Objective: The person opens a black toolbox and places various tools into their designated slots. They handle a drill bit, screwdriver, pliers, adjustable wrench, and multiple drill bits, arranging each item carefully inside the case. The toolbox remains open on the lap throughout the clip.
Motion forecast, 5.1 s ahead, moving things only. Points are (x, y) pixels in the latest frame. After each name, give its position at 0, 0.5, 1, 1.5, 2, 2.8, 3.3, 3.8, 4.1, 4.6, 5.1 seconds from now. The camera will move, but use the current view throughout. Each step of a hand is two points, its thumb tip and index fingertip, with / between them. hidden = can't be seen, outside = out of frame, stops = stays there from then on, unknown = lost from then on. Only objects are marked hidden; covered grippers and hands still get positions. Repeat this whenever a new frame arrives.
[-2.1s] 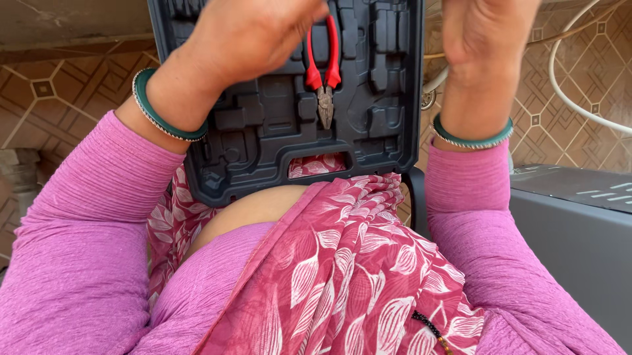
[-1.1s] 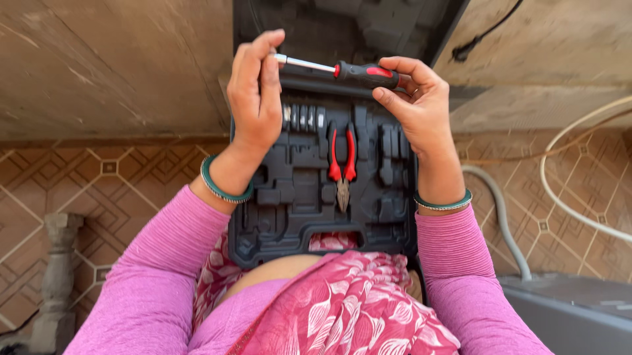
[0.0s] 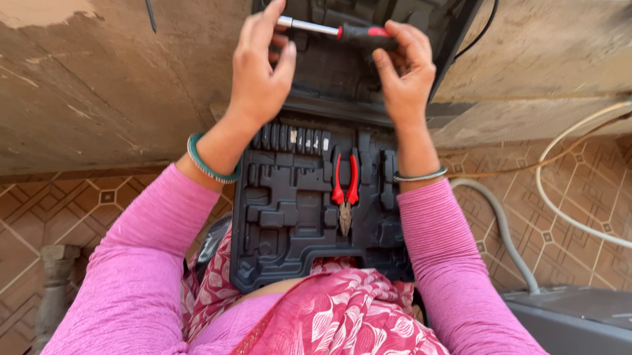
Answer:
black plastic toolbox: (331, 148) (331, 148) (331, 148) (331, 148) (331, 148) (331, 148) (331, 148) (339, 142) (330, 131) (331, 131) (327, 168)
black and red screwdriver: (342, 33) (372, 134) (375, 198) (348, 174) outside outside outside stops
right hand: (376, 53)/(389, 26) (407, 155)/(413, 137) (393, 231)/(397, 207) (375, 199)/(383, 171) (248, 12)/outside outside outside (447, 43)/(475, 24) (418, 42)/(454, 13) (431, 62)/(447, 39) (421, 120)/(433, 101)

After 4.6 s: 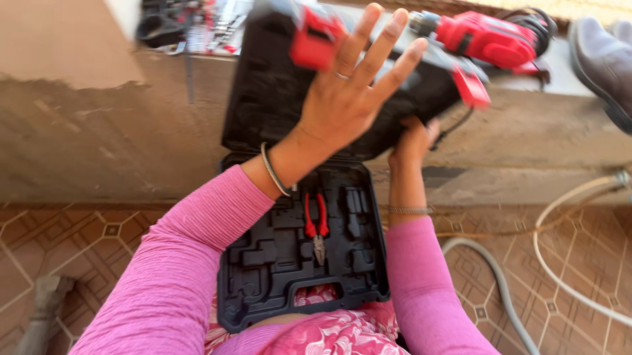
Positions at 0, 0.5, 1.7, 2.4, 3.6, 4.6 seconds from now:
black plastic toolbox: (316, 173) (310, 206) (257, 206) (231, 201) (216, 186) (224, 189)
red-handled adjustable wrench: hidden hidden hidden (178, 32) (193, 23) hidden
black drill side handle: (160, 22) (160, 22) (139, 14) outside outside outside
left hand: (380, 83)/(419, 53) (344, 218)/(362, 210) (269, 237)/(279, 241) (194, 170)/(184, 144) (214, 129)/(200, 121) (204, 132)/(193, 130)
right hand: (406, 117)/(419, 99) (394, 167)/(404, 150) (159, 46)/(133, 20) outside (195, 34)/(169, 30) unknown

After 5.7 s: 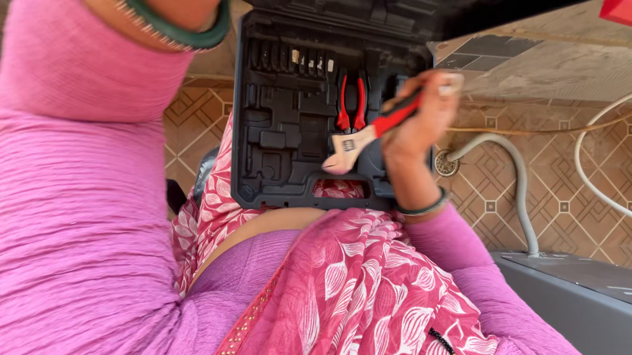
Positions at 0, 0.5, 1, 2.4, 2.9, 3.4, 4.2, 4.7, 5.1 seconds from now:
red-handled adjustable wrench: (387, 120) (362, 133) (359, 132) (437, 45) (396, 41) (398, 49) (407, 87) (408, 97) (396, 91)
right hand: (440, 75)/(431, 78) (399, 87)/(387, 92) (397, 89)/(384, 93) (510, 44)/(498, 44) (439, 39)/(433, 38) (461, 39)/(459, 36) (412, 54)/(407, 46) (407, 55)/(425, 43) (405, 56)/(417, 35)

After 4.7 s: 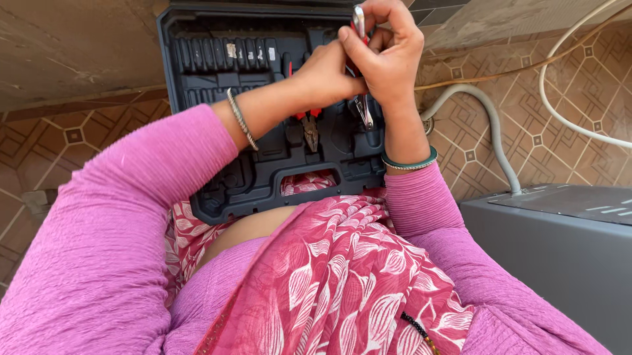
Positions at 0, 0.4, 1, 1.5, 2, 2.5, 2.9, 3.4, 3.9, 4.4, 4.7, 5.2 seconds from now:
red-handled adjustable wrench: (361, 74) (347, 68) (344, 84) (337, 85) (336, 86) (330, 88) (327, 90) (325, 92) (328, 87) (332, 101) (352, 177) (352, 177)
left hand: (368, 86)/(362, 65) (356, 63)/(360, 14) (323, 53)/(327, 29) (325, 61)/(334, 29) (328, 74)/(334, 46) (326, 74)/(327, 46) (323, 75)/(323, 54) (322, 76)/(324, 58) (334, 127)/(333, 46) (331, 141)/(335, 59) (330, 66)/(337, 39) (298, 21)/(295, 10)
right hand: (343, 31)/(359, 13) (342, 33)/(349, 7) (341, 57)/(345, 16) (340, 66)/(341, 35) (347, 118)/(340, 75) (341, 116)/(332, 83) (337, 116)/(334, 87) (349, 123)/(338, 85) (345, 135)/(343, 91) (343, 139)/(336, 90) (357, 109)/(373, 67) (321, 56)/(324, 47)

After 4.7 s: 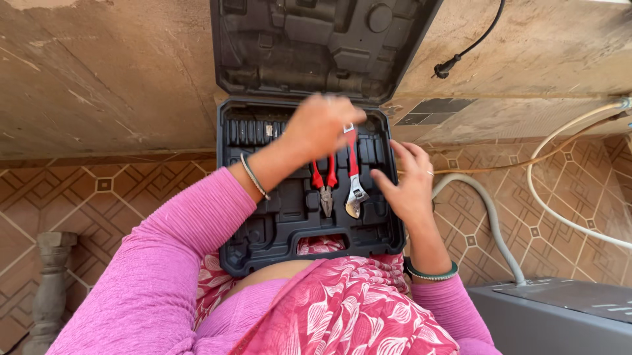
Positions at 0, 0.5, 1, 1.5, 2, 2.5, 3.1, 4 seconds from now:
black plastic toolbox: (311, 138) (311, 138) (311, 138) (311, 138) (314, 117) (332, 109) (333, 102) (333, 102)
left hand: (353, 140)/(360, 122) (332, 107)/(330, 100) (322, 71)/(314, 26) (246, 28)/outside outside outside outside outside
right hand: (372, 175)/(386, 144) (345, 133)/(348, 126) (348, 19)/outside outside outside outside outside outside

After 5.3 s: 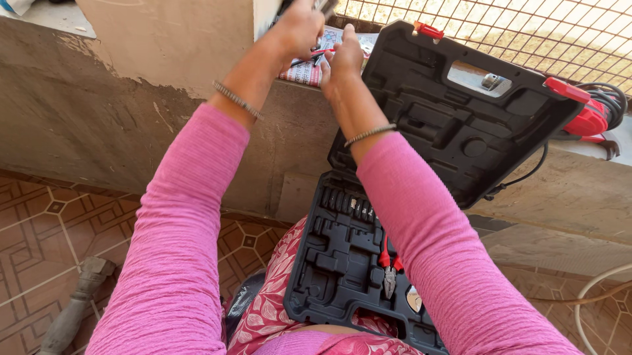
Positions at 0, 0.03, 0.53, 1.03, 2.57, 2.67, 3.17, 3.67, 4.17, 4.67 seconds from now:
black and red screwdriver: (322, 10) (327, 15) (352, 187) (368, 214) hidden hidden hidden hidden hidden hidden
bunch of metal drill bits: hidden hidden (355, 208) (369, 240) (373, 263) (381, 264) (402, 268) (394, 266) (386, 261) (383, 253)
left hand: (320, 21)/(323, 26) (322, 29)/(326, 31) (342, 224)/(348, 200) (360, 252)/(360, 226) (380, 198)/(388, 189) (393, 228)/(395, 209) (367, 251)/(382, 255) (374, 258)/(384, 267) (374, 252)/(387, 274) (373, 253)/(381, 270)
right hand: (352, 30)/(340, 35) (354, 32)/(338, 34) (368, 191)/(341, 184) (386, 228)/(353, 221) (383, 239)/(365, 238) (400, 238)/(370, 239) (414, 252)/(404, 245) (435, 244)/(409, 234) (416, 241)/(389, 219) (397, 248)/(389, 235)

